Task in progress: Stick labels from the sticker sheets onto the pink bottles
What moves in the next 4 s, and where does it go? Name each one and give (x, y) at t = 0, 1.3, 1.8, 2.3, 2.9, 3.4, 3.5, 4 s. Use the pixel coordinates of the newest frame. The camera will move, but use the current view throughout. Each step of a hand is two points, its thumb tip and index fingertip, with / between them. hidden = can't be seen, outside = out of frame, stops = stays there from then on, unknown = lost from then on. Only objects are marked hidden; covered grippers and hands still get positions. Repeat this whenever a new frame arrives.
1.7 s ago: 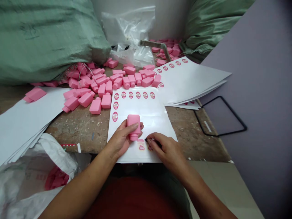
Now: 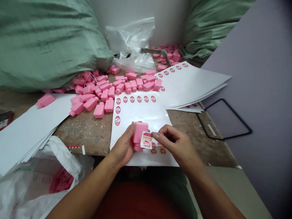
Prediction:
pink bottle: (140, 136) (143, 147) (17, 183) hidden hidden hidden hidden hidden
pink bottle: (99, 111) (99, 111) (99, 111) (99, 109) (142, 134) stops
black pointed tool: (158, 134) (159, 131) (163, 131) (173, 135) (167, 147) stops
left hand: (135, 121)/(144, 124) (156, 156)/(151, 137) (47, 164)/(32, 145) (95, 114)/(102, 110) (142, 124)/(145, 125) (148, 126)/(149, 124) (148, 126)/(149, 124) (144, 125)/(147, 124)
right hand: (153, 133)/(164, 142) (149, 131)/(155, 130) (152, 130)/(157, 128) (167, 134)/(166, 135) (162, 145)/(160, 146) stops

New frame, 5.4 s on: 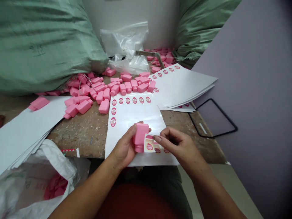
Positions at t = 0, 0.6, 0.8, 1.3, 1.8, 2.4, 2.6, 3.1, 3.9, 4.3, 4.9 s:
pink bottle: (141, 137) (142, 141) (142, 141) (142, 148) (127, 154) (43, 184) hidden hidden hidden hidden hidden
pink bottle: (104, 106) (104, 106) (104, 106) (104, 106) (104, 106) (104, 106) (104, 106) (104, 106) (142, 128) (147, 130) (145, 130)
black pointed tool: (166, 138) (164, 137) (164, 137) (156, 135) (145, 136) (139, 140) (148, 133) (179, 144) (171, 145) stops
pink and cream label: (150, 144) (145, 140) (145, 140) (144, 146) (129, 152) (54, 177) hidden hidden hidden hidden hidden
left hand: (136, 124)/(143, 123) (134, 125)/(145, 126) (149, 141)/(145, 127) (153, 155)/(148, 135) (138, 170)/(132, 138) (56, 186)/(47, 157) (52, 168)/(35, 150) (102, 111)/(108, 106) (145, 123)/(145, 122) (151, 127)/(150, 124) (147, 126)/(149, 123)
right hand: (155, 136)/(164, 144) (150, 133)/(159, 140) (150, 133)/(158, 140) (145, 135)/(148, 131) (136, 138)/(137, 136) (129, 142)/(131, 141) (140, 136)/(141, 135) (171, 142)/(169, 141) (165, 143)/(164, 145) stops

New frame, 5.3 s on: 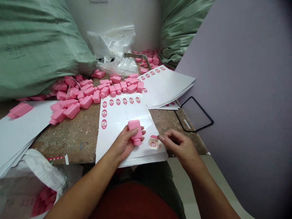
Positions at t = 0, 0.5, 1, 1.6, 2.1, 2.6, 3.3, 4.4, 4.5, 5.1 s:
pink bottle: (135, 132) (141, 140) (140, 140) (128, 155) hidden hidden hidden hidden hidden hidden
pink bottle: (72, 111) (72, 111) (72, 111) (72, 111) (72, 111) (99, 125) (153, 154) stops
black pointed tool: (170, 138) (162, 137) (161, 136) (146, 129) (142, 132) (166, 136) (166, 143) (166, 142) (166, 142) (163, 142)
pink and cream label: (153, 142) (143, 141) (144, 139) (130, 151) hidden hidden hidden hidden hidden hidden
left hand: (138, 128)/(138, 124) (131, 123)/(146, 128) (145, 136)/(145, 129) (136, 164)/(134, 143) (39, 151)/(32, 136) unknown
right hand: (157, 136)/(167, 144) (149, 133)/(158, 141) (149, 132)/(155, 138) (135, 129)/(141, 124) (132, 132)/(137, 128) (166, 135)/(164, 140) (162, 141)/(161, 141) (161, 140)/(160, 142) stops

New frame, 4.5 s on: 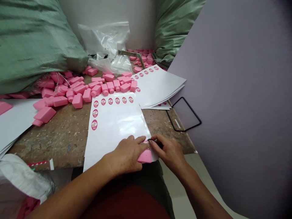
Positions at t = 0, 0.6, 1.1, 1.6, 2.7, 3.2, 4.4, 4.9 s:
pink bottle: (145, 156) (145, 156) (145, 157) (144, 157) (138, 152) (138, 151) (137, 156) (137, 156)
left hand: (139, 163)/(149, 148) (139, 163)/(149, 148) (138, 163)/(148, 148) (138, 164)/(147, 149) (139, 164)/(144, 146) (139, 164)/(142, 145) (137, 169)/(139, 158) (136, 170)/(139, 158)
right hand: (152, 141)/(151, 142) (150, 140)/(150, 141) (153, 141)/(151, 142) (153, 141)/(152, 142) (152, 141)/(151, 141) (151, 140)/(156, 146) (149, 139)/(149, 142) (152, 142)/(154, 144)

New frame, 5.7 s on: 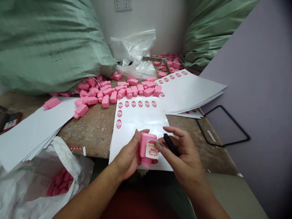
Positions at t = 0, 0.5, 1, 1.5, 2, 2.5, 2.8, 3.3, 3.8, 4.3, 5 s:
pink bottle: (148, 150) (147, 147) (147, 147) (147, 147) (147, 147) (145, 148) (145, 149) (53, 165) hidden hidden hidden
black pointed tool: (171, 144) (167, 142) (167, 140) (167, 139) (166, 140) (178, 138) (167, 137) (163, 147) (156, 164) (158, 164) (196, 149)
pink and cream label: (152, 150) (151, 146) (151, 145) (151, 145) (151, 145) (147, 145) (147, 146) (59, 164) hidden hidden hidden
left hand: (138, 128)/(150, 131) (137, 129)/(148, 130) (145, 136)/(148, 131) (146, 135)/(149, 131) (150, 140)/(148, 130) (155, 148)/(148, 133) (157, 160)/(149, 134) (66, 170)/(57, 143) (95, 154)/(97, 138) (108, 147)/(110, 140) (116, 140)/(112, 128)
right hand: (157, 142)/(163, 131) (156, 140)/(161, 130) (156, 139)/(159, 129) (155, 139)/(158, 130) (156, 139)/(158, 130) (163, 136)/(164, 136) (153, 137)/(157, 139) (154, 147)/(154, 147) (155, 162)/(149, 156) (160, 163)/(151, 157) (183, 145)/(181, 144)

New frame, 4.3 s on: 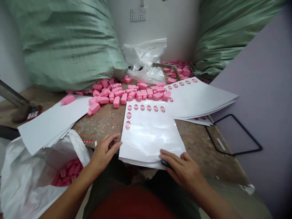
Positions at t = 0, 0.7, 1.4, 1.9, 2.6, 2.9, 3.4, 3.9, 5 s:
pink bottle: (117, 102) (117, 102) (117, 102) (117, 102) (117, 102) (116, 100) (121, 127) (147, 164) (146, 163)
black pointed tool: (166, 164) (205, 153) (249, 93) (246, 71) (208, 70) (170, 116) (164, 151) stops
white sticker sheet: (150, 131) (150, 128) (200, 110) (206, 88) (187, 89) (191, 95) stops
left hand: (120, 142)/(121, 136) (129, 136)/(124, 126) (137, 148)/(136, 143) unknown
right hand: (169, 163)/(160, 157) (193, 148)/(190, 148) (242, 101)/(234, 98) (237, 77)/(241, 74) (201, 74)/(201, 75) (161, 116)/(161, 118) (161, 148)/(156, 146) (160, 148)/(158, 149) (161, 148)/(160, 149)

